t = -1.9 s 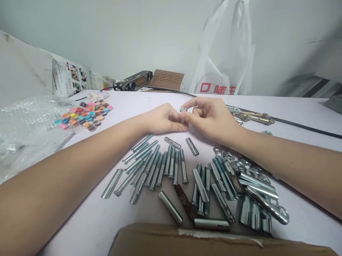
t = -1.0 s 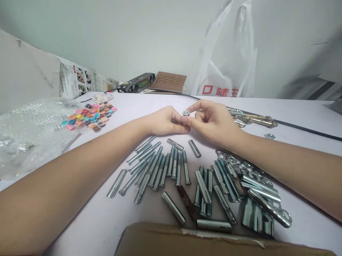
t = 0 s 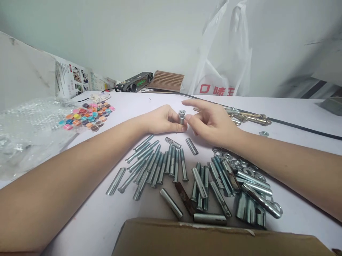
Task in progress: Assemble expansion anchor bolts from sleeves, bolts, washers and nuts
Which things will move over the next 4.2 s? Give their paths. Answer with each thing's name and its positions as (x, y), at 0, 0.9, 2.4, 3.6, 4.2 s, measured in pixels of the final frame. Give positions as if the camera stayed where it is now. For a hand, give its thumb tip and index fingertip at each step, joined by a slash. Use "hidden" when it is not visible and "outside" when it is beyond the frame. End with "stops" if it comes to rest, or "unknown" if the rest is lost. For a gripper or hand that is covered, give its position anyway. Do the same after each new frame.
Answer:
silver hex nut: (182, 112) (181, 115) (183, 115) (189, 110) (183, 114)
left hand: (188, 132)/(180, 134) (188, 132)/(180, 134) (188, 133)/(183, 133) (189, 128)/(178, 131) (190, 129)/(186, 127)
right hand: (188, 120)/(182, 108) (189, 118)/(185, 123) (182, 119)/(181, 122) (190, 118)/(187, 114) (194, 102)/(191, 107)

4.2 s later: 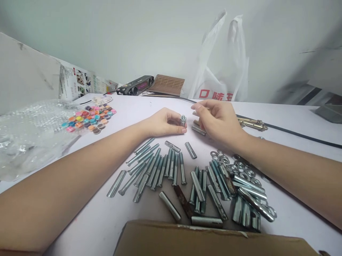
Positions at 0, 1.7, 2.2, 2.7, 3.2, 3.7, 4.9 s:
silver anchor sleeve: (199, 130) (199, 130) (199, 130) (196, 129) (192, 127) (196, 112) (201, 108)
silver flared bolt: (176, 169) (176, 169) (176, 169) (176, 169) (176, 169) (176, 169) (192, 123)
short silver anchor sleeve: (191, 150) (191, 150) (191, 150) (191, 150) (191, 150) (200, 152) (208, 154)
left hand: (189, 133)/(186, 131) (187, 130)/(185, 131) (186, 131)/(185, 131) (187, 131)/(186, 131) (174, 138)/(182, 137) (181, 173)/(192, 160) (200, 131)/(182, 134)

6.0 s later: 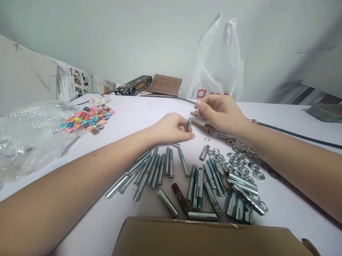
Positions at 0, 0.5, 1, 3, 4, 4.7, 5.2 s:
silver flat washer: (216, 151) (212, 155) (195, 121) (187, 125) stops
silver hex nut: hidden hidden hidden hidden hidden (220, 161) (194, 119)
left hand: (195, 137)/(189, 136) (194, 125)/(193, 122) (195, 134)/(190, 135) (193, 135)/(187, 135) (193, 135)/(187, 137) stops
right hand: (194, 106)/(198, 113) (209, 156)/(220, 153) (192, 122)/(210, 127) (185, 118)/(208, 125) (224, 162)/(240, 146) (216, 160)/(242, 156) (195, 124)/(199, 123)

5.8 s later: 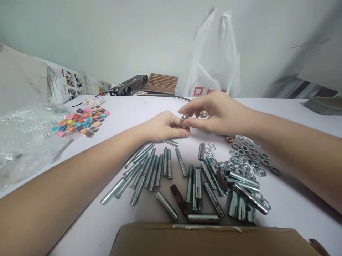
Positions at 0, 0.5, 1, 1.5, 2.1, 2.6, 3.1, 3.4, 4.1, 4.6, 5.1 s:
silver anchor sleeve: hidden hidden (183, 127) (183, 127) (202, 109) (217, 96) hidden hidden hidden hidden hidden
silver flared bolt: (183, 122) (184, 123) (183, 124) (183, 123) (188, 123) (221, 97) hidden hidden hidden hidden hidden
slotted silver anchor sleeve: (172, 143) (172, 143) (172, 143) (172, 143) (172, 143) (172, 143) (172, 143) (172, 143) (172, 142) (165, 107) (180, 108)
silver flared bolt: (181, 162) (181, 162) (181, 162) (181, 162) (181, 162) (181, 162) (181, 162) (181, 162) (186, 169) (185, 153) (183, 128)
left hand: (191, 134)/(184, 137) (190, 136)/(175, 138) (191, 134)/(182, 139) (191, 135)/(179, 139) (190, 134)/(188, 136) (183, 106)/(185, 122) (185, 111)/(187, 125) (175, 98)/(176, 126) (170, 142)/(174, 141) (170, 104)/(169, 109) (184, 105)/(183, 113)
right hand: (185, 124)/(179, 122) (181, 133)/(179, 116) (206, 108)/(203, 124) (194, 119)/(192, 122) (190, 116)/(196, 120) (208, 99)/(209, 100) (203, 105)/(203, 109) (182, 135)/(184, 133) (182, 156)/(201, 160) (190, 156)/(204, 156) (185, 131)/(195, 137)

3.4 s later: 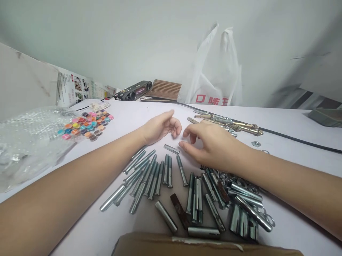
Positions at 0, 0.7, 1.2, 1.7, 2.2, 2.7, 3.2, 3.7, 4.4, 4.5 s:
slotted silver anchor sleeve: (172, 149) (173, 149) (168, 115) (183, 117) (186, 117) (187, 131) (180, 126) stops
silver flared bolt: (182, 171) (187, 178) (186, 162) (185, 136) (184, 134) (188, 127) (180, 121) stops
left hand: (178, 106)/(178, 133) (172, 149)/(176, 148) (173, 112)/(172, 116) (186, 114)/(186, 121) (191, 118)/(189, 122) (191, 139)/(187, 136) (185, 135)/(178, 132) stops
right hand: (184, 143)/(186, 141) (183, 164)/(202, 169) (191, 164)/(206, 165) (188, 138)/(197, 145) (186, 134)/(191, 143) unknown

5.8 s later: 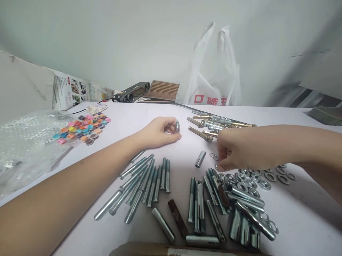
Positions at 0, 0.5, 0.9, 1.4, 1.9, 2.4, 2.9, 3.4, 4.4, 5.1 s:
slotted silver anchor sleeve: (177, 129) (178, 127) (178, 128) (184, 134) (180, 129) (182, 132) (184, 134) stops
silver flared bolt: (178, 124) (179, 122) (179, 124) (185, 128) (181, 123) (184, 127) (186, 128) stops
silver flat washer: (218, 167) (222, 164) (194, 129) (185, 130) (181, 126) (183, 130) (185, 132) stops
thin spring washer: (212, 155) (212, 155) (212, 155) (212, 155) (210, 153) (196, 130) (187, 127) (186, 130) hidden hidden
left hand: (182, 137)/(177, 134) (182, 137)/(178, 134) (183, 137)/(178, 135) (189, 143)/(185, 140) (185, 137)/(176, 134) (188, 141)/(182, 137) (189, 142)/(183, 139) stops
right hand: (220, 165)/(236, 165) (225, 161)/(244, 154) (198, 133)/(219, 138) (187, 126)/(206, 133) (210, 151)/(226, 151) (198, 134)/(218, 138) (187, 122)/(202, 134) unknown

